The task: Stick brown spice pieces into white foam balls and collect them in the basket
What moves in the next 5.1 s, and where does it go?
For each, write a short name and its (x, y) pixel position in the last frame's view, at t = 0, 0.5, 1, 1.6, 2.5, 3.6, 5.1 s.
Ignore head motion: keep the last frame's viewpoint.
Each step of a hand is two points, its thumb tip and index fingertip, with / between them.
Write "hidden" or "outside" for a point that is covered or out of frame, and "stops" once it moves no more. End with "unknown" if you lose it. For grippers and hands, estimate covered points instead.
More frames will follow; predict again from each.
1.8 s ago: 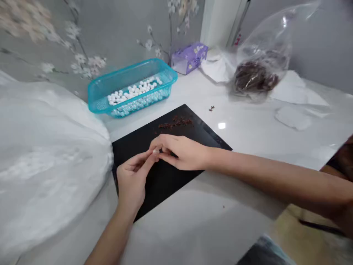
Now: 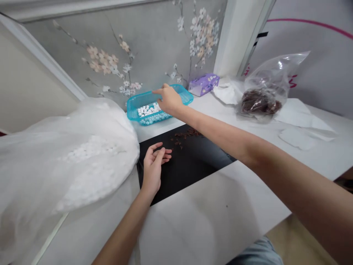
white foam ball: hidden hidden hidden (165, 145) (166, 146) (177, 150) (181, 155)
left hand: (165, 148)/(162, 144) (163, 155)/(163, 153) (163, 155)/(161, 150) (166, 147)/(165, 144) (169, 147)/(163, 142) (178, 155)/(175, 148) (181, 159)/(180, 152)
right hand: (157, 98)/(152, 94) (108, 152)/(102, 156) (104, 147)/(103, 148) (169, 148)/(165, 145) (205, 136)/(205, 134) (181, 148)/(183, 151) (184, 151)/(188, 152)

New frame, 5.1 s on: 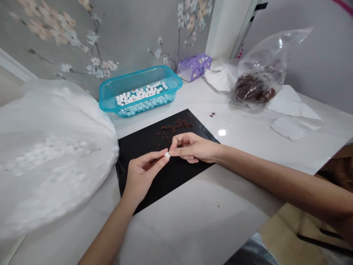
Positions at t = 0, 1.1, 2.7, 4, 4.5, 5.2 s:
white foam ball: hidden hidden hidden (148, 144) (153, 145) (156, 146)
left hand: (168, 160)/(166, 152) (165, 152)/(165, 148) (141, 151)/(142, 139) (148, 145)/(148, 142) (154, 149)/(152, 143) (156, 149)/(156, 144)
right hand: (169, 152)/(175, 152) (167, 151)/(166, 148) (88, 148)/(88, 143) (161, 145)/(159, 147) (163, 141)/(166, 146) (161, 146)/(163, 150)

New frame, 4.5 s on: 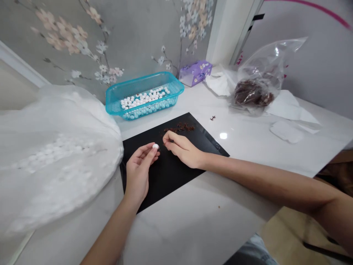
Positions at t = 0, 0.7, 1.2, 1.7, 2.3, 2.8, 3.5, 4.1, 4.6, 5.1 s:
white foam ball: (156, 146) (159, 147) (158, 148) (158, 148) (158, 148) (159, 148) (160, 147) (156, 120) hidden hidden
left hand: (157, 150)/(155, 144) (159, 150)/(159, 145) (159, 152)/(156, 145) (159, 152)/(156, 146) (159, 152)/(157, 146) (159, 151)/(158, 146) (155, 148)/(157, 144) (144, 146)/(152, 144) (142, 147)/(153, 146) (144, 153)/(143, 152)
right hand: (166, 142)/(169, 147) (163, 147)/(166, 151) (163, 147)/(166, 151) (162, 147)/(166, 150) (161, 148)/(166, 151) (160, 147)/(166, 151) (162, 144)/(167, 147) (158, 117)/(161, 122) (88, 107)/(100, 112) unknown

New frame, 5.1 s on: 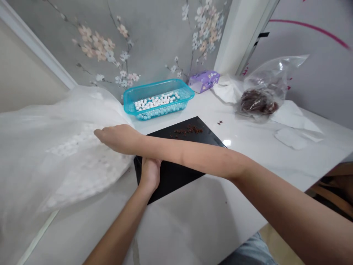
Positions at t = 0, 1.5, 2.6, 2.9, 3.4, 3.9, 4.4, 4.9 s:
white foam ball: hidden (166, 141) (169, 141) (171, 142) (172, 143) stops
left hand: (159, 147)/(157, 147) (167, 143)/(165, 139) (170, 144)/(168, 139) (173, 145)/(170, 140) (172, 146)/(171, 141) (173, 147)/(170, 142) stops

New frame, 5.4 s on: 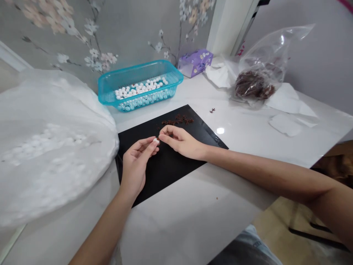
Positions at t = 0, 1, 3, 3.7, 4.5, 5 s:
white foam ball: hidden hidden hidden (145, 134) (149, 140) (159, 144)
left hand: (157, 143)/(155, 138) (154, 141)/(157, 142) (149, 153)/(149, 152) (136, 139)/(142, 133) (150, 141)/(151, 138) (160, 147)/(158, 142)

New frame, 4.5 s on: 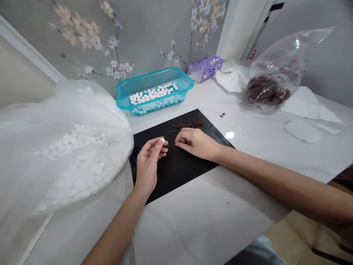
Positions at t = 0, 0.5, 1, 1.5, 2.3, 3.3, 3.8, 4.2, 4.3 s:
white foam ball: (162, 141) (171, 145) (170, 144) (171, 146) (171, 145) (160, 103) hidden hidden hidden
left hand: (163, 142)/(163, 139) (172, 148)/(171, 143) (171, 147)/(170, 142) (172, 149)/(170, 143) (171, 148)/(170, 141) (159, 142)/(161, 136) (162, 145)/(161, 142) (162, 149)/(162, 149) (160, 148)/(160, 149)
right hand: (177, 143)/(177, 145) (177, 141)/(173, 142) (175, 148)/(173, 142) (174, 149)/(175, 146) (175, 148)/(175, 141) (162, 106)/(163, 103) (93, 126)/(93, 126) unknown

